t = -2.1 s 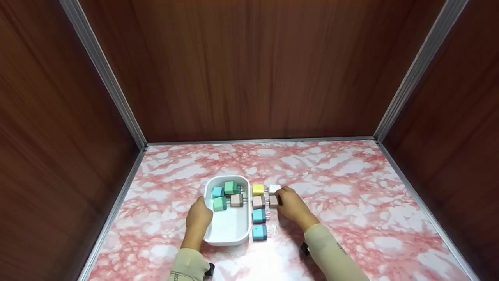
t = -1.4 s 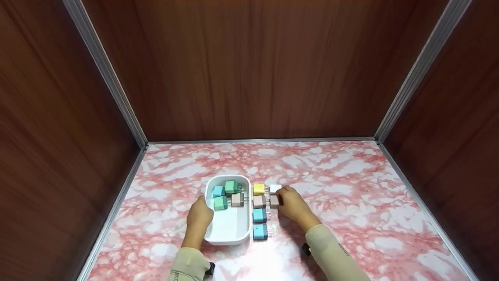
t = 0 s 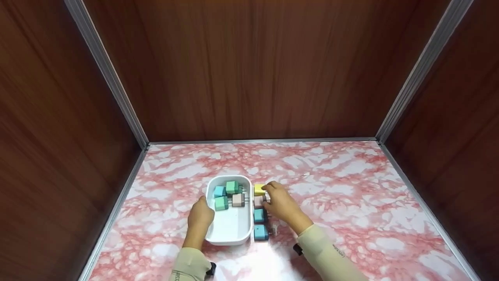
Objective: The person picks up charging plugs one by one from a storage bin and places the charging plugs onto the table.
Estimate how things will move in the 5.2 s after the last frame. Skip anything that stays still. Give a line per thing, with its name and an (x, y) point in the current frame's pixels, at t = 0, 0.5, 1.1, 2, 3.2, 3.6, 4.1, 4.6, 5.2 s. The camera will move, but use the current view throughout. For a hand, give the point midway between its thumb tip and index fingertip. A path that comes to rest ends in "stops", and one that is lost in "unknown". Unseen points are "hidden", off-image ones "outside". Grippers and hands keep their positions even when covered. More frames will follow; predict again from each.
right hand: (267, 192) (254, 193) (246, 198) (242, 199) stops

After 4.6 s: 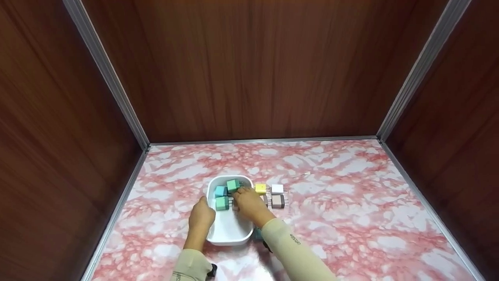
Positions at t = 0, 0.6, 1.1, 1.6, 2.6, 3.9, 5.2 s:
pink charging plug: hidden hidden hidden hidden (248, 204) (275, 208) (279, 213)
right hand: (241, 200) (240, 200) (238, 200) (238, 202) (251, 201) (277, 205) (283, 210)

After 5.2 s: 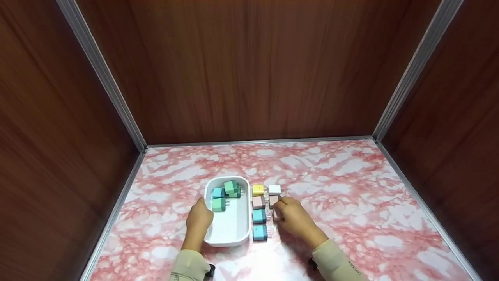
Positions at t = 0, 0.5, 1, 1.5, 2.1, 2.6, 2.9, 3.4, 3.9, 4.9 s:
right hand: (281, 210) (280, 211) (279, 212) (279, 212) (276, 207) (270, 199) (262, 194) (250, 189) (241, 186) (235, 185)

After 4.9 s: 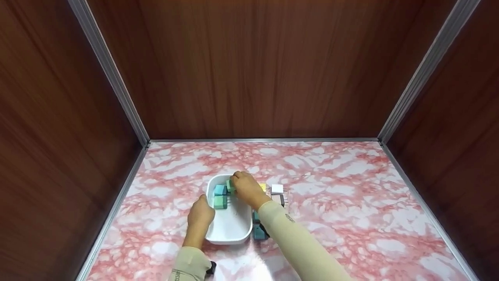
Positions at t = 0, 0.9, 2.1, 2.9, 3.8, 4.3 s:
green charging plug: (231, 186) (230, 186) (235, 189) (242, 193) (256, 202) (263, 203)
right hand: (237, 183) (239, 183) (242, 188) (247, 191) (259, 198) (267, 201)

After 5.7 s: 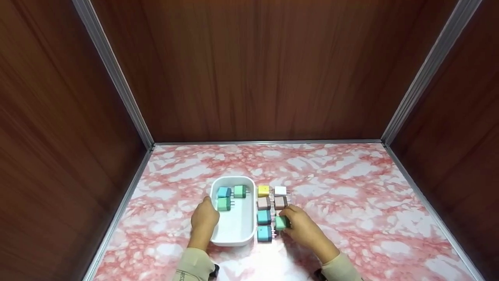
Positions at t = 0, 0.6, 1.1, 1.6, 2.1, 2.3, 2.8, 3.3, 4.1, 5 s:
right hand: (286, 220) (287, 226) (287, 228) (287, 228) (287, 228) (287, 229) (287, 228) (288, 227) (280, 217) (254, 200)

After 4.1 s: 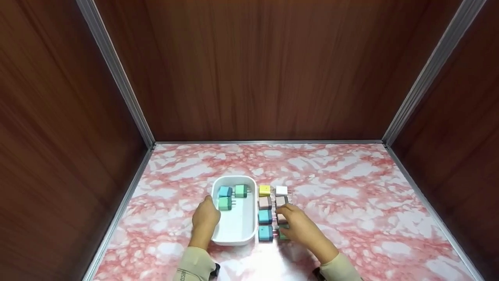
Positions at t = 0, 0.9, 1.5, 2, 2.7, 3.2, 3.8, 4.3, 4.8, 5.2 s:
right hand: (281, 217) (255, 200) (249, 199) (242, 197) (233, 198) (230, 196) (229, 200) stops

